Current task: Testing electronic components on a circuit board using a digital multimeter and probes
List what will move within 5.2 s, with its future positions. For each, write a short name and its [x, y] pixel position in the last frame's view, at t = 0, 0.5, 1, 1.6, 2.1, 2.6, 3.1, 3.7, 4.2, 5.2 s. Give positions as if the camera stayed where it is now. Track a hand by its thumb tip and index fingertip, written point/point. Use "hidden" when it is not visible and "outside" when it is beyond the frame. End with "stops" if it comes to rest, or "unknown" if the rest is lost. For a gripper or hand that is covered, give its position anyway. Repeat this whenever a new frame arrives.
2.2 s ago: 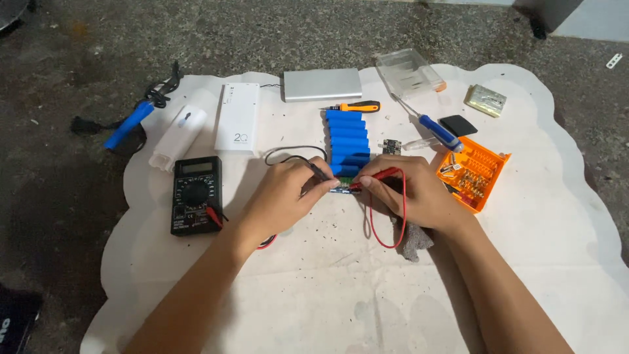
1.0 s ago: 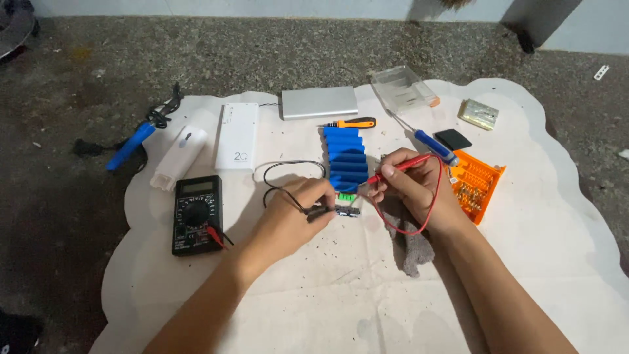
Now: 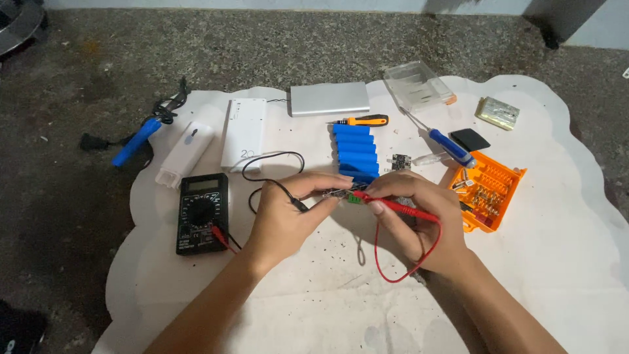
small blue circuit board with USB ports: [337, 194] [336, 191] [337, 197] [335, 195] [336, 196] [334, 194] [335, 194] [335, 192] [336, 192] [350, 175]
left hand: [339, 196]/[348, 182] [331, 186]/[346, 166] [336, 188]/[348, 172] [335, 187]/[345, 171] [336, 187]/[346, 171] [334, 186]/[343, 170] [335, 184]/[344, 169] [334, 183]/[343, 164] [334, 184]/[341, 168] [330, 183]/[328, 166]
right hand: [374, 205]/[373, 191] [374, 200]/[374, 191] [369, 200]/[369, 196] [361, 204]/[360, 200] [363, 199]/[362, 191] [359, 201]/[356, 193] [359, 200]/[357, 190] [355, 202]/[353, 196] [361, 210]/[350, 203] [364, 204]/[361, 197]

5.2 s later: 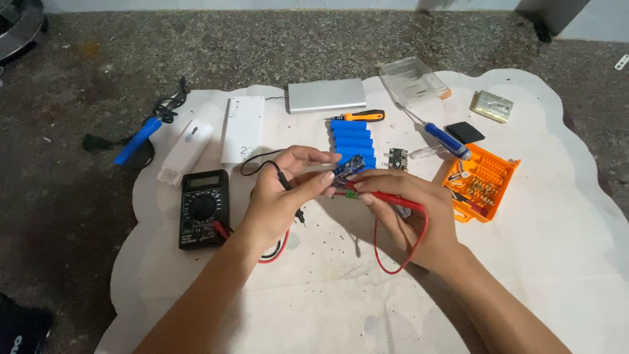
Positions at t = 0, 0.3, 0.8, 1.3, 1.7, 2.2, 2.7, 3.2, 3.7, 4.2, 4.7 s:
red multimeter probe: [384, 197] [381, 197] [380, 201] [379, 202] [379, 202] [378, 204] [376, 206] [378, 205] [389, 200] [380, 205] [376, 208]
black multimeter probe: [291, 197] [297, 204] [302, 210] [302, 213] [302, 209] [299, 209] stops
left hand: [329, 176]/[326, 160] [332, 179]/[328, 154] [332, 177]/[339, 156] [330, 179]/[337, 159] [328, 175]/[336, 153] [326, 173]/[335, 153] [329, 176]/[338, 155] [330, 180]/[336, 159] [330, 178]/[336, 160] [333, 182]/[337, 163] [330, 182]/[337, 166]
right hand: [361, 194]/[359, 187] [356, 191]/[352, 184] [353, 193]/[348, 190] [352, 195]/[346, 190] [351, 197]/[345, 192] [356, 197]/[350, 193] [357, 197]/[350, 192] [357, 202]/[349, 196] [363, 194]/[357, 185] [357, 199]/[353, 196] [352, 201]/[345, 191]

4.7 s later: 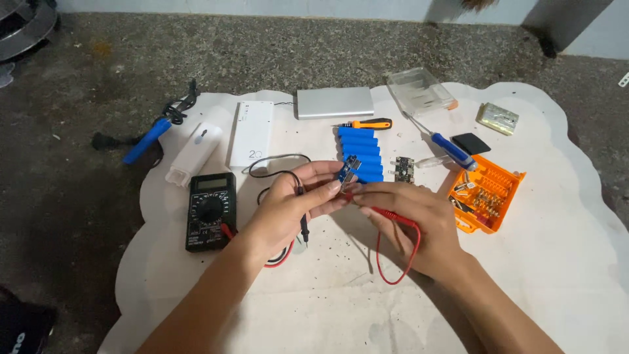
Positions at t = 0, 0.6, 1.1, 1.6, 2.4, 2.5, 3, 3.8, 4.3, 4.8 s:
red multimeter probe: [383, 212] [397, 197] [392, 200] [393, 197] [388, 201] [393, 196] [391, 205] [394, 199] stops
small blue circuit board with USB ports: [348, 173] [343, 183] [345, 183] [344, 182] [343, 181] [345, 180] [342, 184] [342, 187] [347, 180] [345, 180]
right hand: [360, 205]/[353, 195] [374, 196]/[369, 187] [368, 200]/[362, 192] [369, 198]/[361, 187] [367, 197]/[362, 190] [368, 195]/[364, 187] [371, 203]/[361, 192] [371, 198]/[365, 188] stops

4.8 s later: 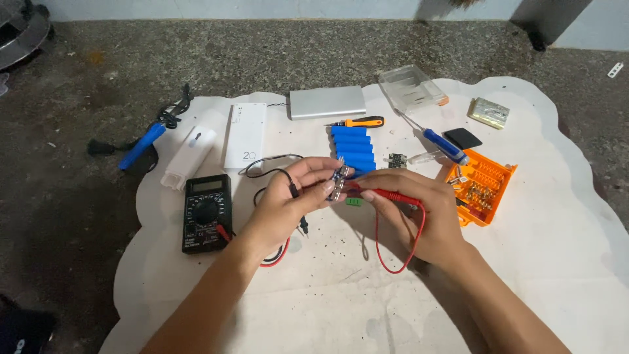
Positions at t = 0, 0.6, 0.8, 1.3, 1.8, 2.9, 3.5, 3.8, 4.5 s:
red multimeter probe: [385, 194] [383, 202] [379, 203] [390, 202] [383, 204] [386, 206] [378, 206] stops
right hand: [363, 196]/[357, 188] [361, 201]/[356, 195] [359, 199]/[354, 191] [366, 200]/[361, 193] [361, 204]/[354, 197] [363, 207]/[358, 199] [357, 208]/[349, 201] [360, 207]/[353, 200] [360, 206]/[354, 197]

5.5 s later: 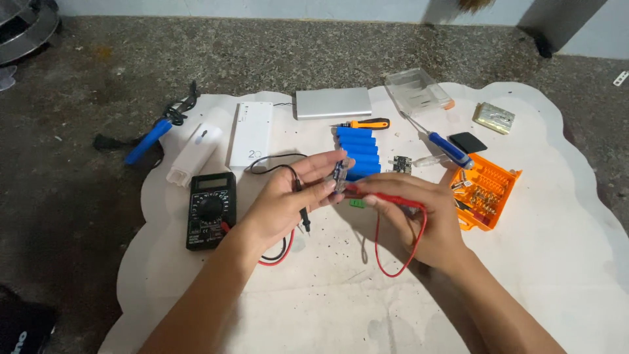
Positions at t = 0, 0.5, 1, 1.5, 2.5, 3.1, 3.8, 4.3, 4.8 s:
red multimeter probe: [387, 198] [388, 198] [389, 197] [392, 197] [404, 192] [403, 188] [392, 200] [388, 201] [387, 205]
small blue circuit board with USB ports: [340, 176] [341, 177] [340, 178] [343, 180] [332, 179] [345, 180] [345, 186] [338, 194] [336, 196]
left hand: [334, 186]/[342, 156] [334, 190]/[343, 157] [334, 186]/[342, 156] [335, 193]/[344, 155] [336, 189]/[334, 177] [341, 192]/[343, 170] [345, 195]/[344, 170] [339, 184]/[339, 172] [341, 187]/[341, 175]
right hand: [367, 199]/[359, 187] [366, 203]/[358, 192] [370, 199]/[362, 187] [371, 200]/[364, 189] [382, 196]/[376, 185] [382, 190]/[378, 179] [371, 198]/[366, 190] [368, 200]/[361, 194] [365, 203]/[360, 195]

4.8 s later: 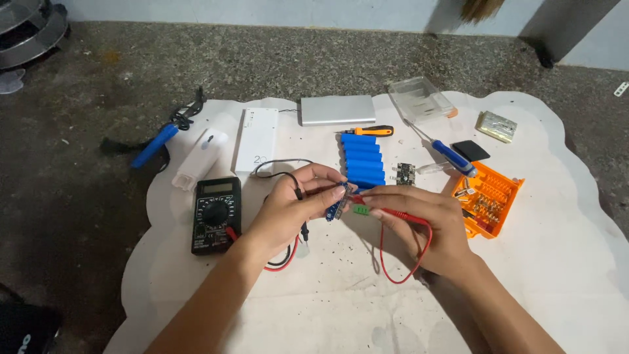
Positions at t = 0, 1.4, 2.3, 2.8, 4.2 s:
right hand: [370, 209]/[365, 201] [373, 203]/[371, 191] [374, 200]/[370, 188] [370, 204]/[366, 191] [371, 203]/[368, 194]

